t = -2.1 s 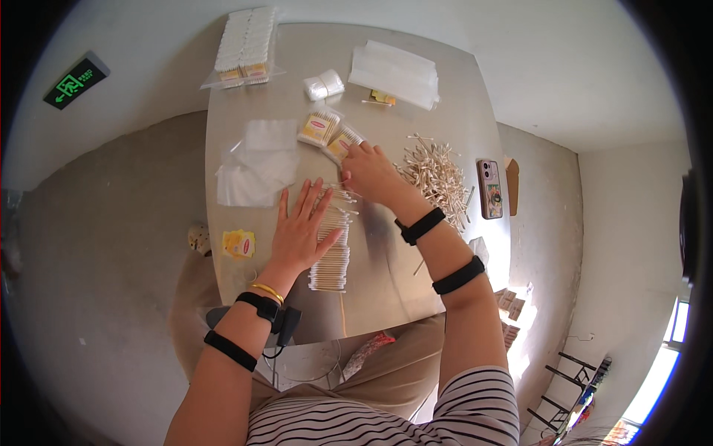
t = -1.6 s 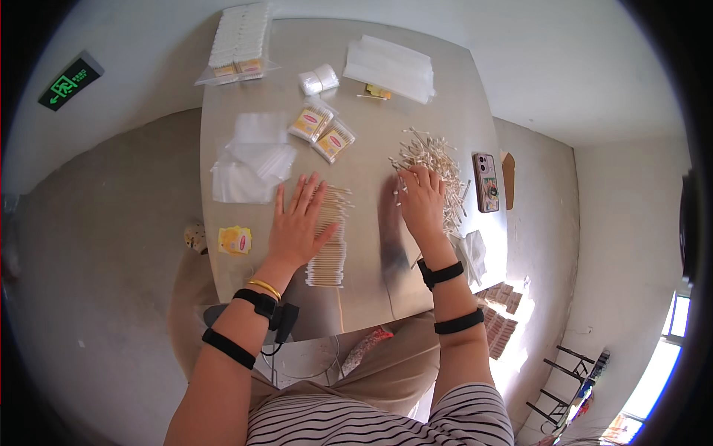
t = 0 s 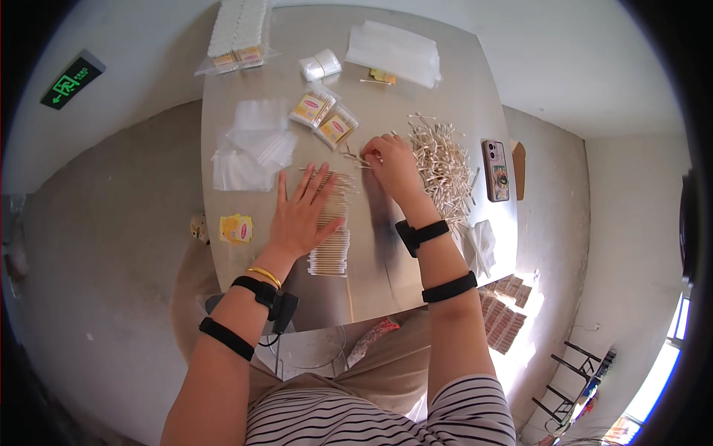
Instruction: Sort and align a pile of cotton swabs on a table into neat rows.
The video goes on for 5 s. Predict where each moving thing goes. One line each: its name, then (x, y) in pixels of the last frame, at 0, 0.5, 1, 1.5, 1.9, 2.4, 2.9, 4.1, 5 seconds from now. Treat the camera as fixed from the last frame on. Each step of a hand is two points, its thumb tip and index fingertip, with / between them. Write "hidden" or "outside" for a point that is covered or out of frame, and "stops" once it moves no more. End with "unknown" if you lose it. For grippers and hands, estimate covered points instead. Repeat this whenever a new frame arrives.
cotton swab packet with yellow label: (335, 127) (335, 127) (335, 127) (335, 127) (335, 127) (335, 127) (335, 127) (335, 127) (336, 112)
single cotton swab: hidden (342, 144) (393, 133) (489, 271) (468, 343) hidden hidden hidden hidden
right hand: (369, 157)/(369, 153) (343, 152)/(348, 146) (397, 126)/(392, 124) (495, 271)/(489, 269) (467, 342)/(466, 341) (430, 240)/(432, 232) (372, 182)/(381, 169) (353, 158)/(354, 155) (327, 132)/(334, 110)

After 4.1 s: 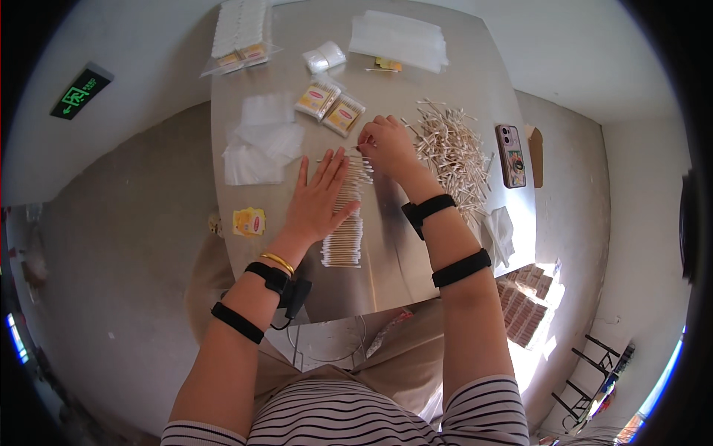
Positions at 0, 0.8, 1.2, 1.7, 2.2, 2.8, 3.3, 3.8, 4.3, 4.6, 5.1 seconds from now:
cotton swab packet with yellow label: (343, 115) (343, 102) (339, 95) (345, 88) (351, 88) stops
right hand: (365, 147)/(365, 144) (336, 123)/(342, 101) (319, 120)/(333, 84) (337, 101)/(342, 69) (381, 155)/(376, 152) (418, 154)/(409, 145) (408, 152)/(409, 147) (352, 136)/(351, 133) (383, 147)/(380, 141) (382, 140)/(381, 133) (395, 144)/(397, 142)

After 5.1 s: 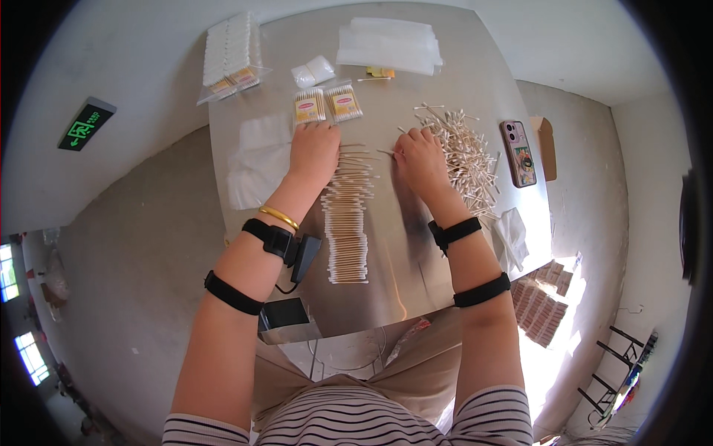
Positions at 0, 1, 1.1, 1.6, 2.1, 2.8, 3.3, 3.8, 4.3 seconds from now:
left hand: (334, 145)/(334, 145) (367, 143)/(367, 137) (365, 143)/(363, 140) (335, 149)/(334, 148) (336, 159)/(337, 147) (363, 174)/(356, 129) (355, 179)/(356, 137) (333, 177)/(312, 139) (344, 149)/(326, 118)
right hand: (397, 153)/(399, 151) (402, 154)/(404, 150) (409, 154)/(409, 151) (406, 146)/(407, 145) (363, 140)/(361, 136) (375, 156)/(378, 155) (390, 132)/(391, 131) (372, 132)/(363, 130) (357, 140)/(360, 117)

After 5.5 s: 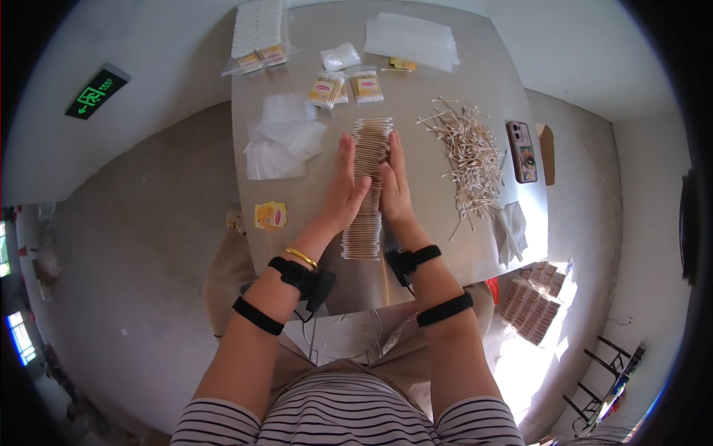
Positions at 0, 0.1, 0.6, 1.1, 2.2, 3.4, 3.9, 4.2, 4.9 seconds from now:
left hand: (370, 179)/(349, 137) (376, 196)/(358, 150) (376, 213)/(370, 168) (385, 216)/(372, 167) (362, 185)/(340, 148) (377, 238)/(368, 195) unknown
right hand: (382, 165)/(393, 134) (396, 173)/(410, 143) (394, 198)/(415, 171) (390, 196)/(413, 169) (369, 182)/(383, 145) (379, 243)/(401, 218) stops

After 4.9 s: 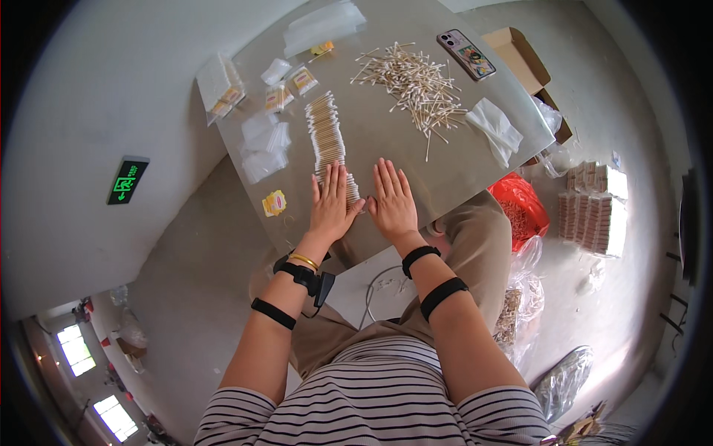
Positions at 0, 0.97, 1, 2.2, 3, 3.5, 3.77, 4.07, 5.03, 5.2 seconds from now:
left hand: (362, 200)/(340, 165) (351, 204)/(332, 176) (352, 204)/(333, 177) (356, 207)/(336, 176) (317, 235)/(307, 217) (286, 253)/(280, 240) (322, 229)/(322, 224) (325, 229)/(323, 226) stops
right hand: (370, 198)/(377, 166) (372, 197)/(378, 166) (372, 197)/(378, 165) (373, 197)/(380, 165) (381, 193)/(382, 162) (373, 201)/(370, 198) (363, 217)/(358, 213) (366, 216)/(360, 212) (363, 206)/(358, 203) (363, 202)/(358, 200)

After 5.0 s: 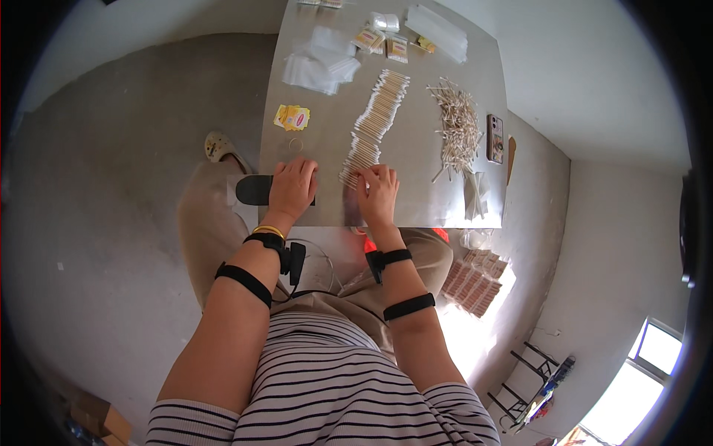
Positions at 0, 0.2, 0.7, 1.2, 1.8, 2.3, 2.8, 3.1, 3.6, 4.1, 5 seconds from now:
small batch of aligned cotton swabs: hidden hidden (356, 176) (356, 178) (355, 177) (356, 179) (352, 182) (345, 182) (337, 181) (339, 181) (295, 184)
right hand: (360, 178)/(357, 173) (362, 175)/(359, 170) (365, 170)/(361, 166) (368, 166)/(363, 161) (367, 165)/(363, 162) (376, 189)/(375, 171) (363, 200)/(369, 178) (345, 200)/(362, 170) (329, 201)/(352, 170) (329, 199)/(351, 168) (284, 207)/(304, 168)

